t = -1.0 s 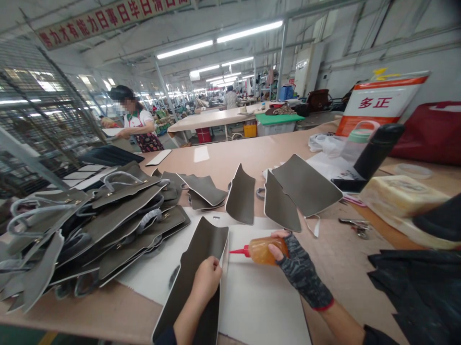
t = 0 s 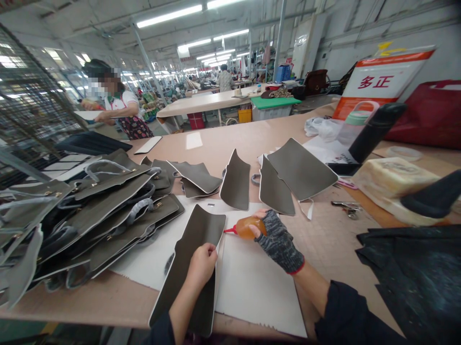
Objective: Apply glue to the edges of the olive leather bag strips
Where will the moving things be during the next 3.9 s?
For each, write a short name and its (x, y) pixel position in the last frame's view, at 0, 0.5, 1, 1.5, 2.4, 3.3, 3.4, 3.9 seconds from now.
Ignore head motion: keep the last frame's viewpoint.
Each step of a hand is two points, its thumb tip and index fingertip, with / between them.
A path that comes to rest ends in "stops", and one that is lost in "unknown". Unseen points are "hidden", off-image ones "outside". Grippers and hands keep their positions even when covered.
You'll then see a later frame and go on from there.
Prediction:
amber glue bottle with red nozzle: (249, 228) (252, 232) (254, 254) (256, 281) (254, 235) (253, 273) (265, 265) (281, 255)
left hand: (213, 252)/(217, 255) (214, 252)/(218, 255) (215, 252)/(218, 255) (214, 252)/(218, 255) (213, 254)/(217, 257) (214, 253)/(218, 257) (215, 253)/(219, 256) (217, 259)/(224, 243)
right hand: (255, 227)/(254, 216) (258, 231)/(259, 221) (261, 249)/(262, 238) (263, 274)/(263, 261) (260, 230)/(263, 223) (258, 255)/(259, 252) (269, 245)/(267, 248) (284, 244)/(268, 247)

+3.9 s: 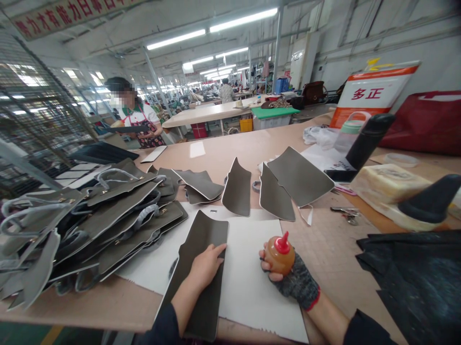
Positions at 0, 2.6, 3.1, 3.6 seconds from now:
olive leather bag panel: (196, 272) (204, 187) stops

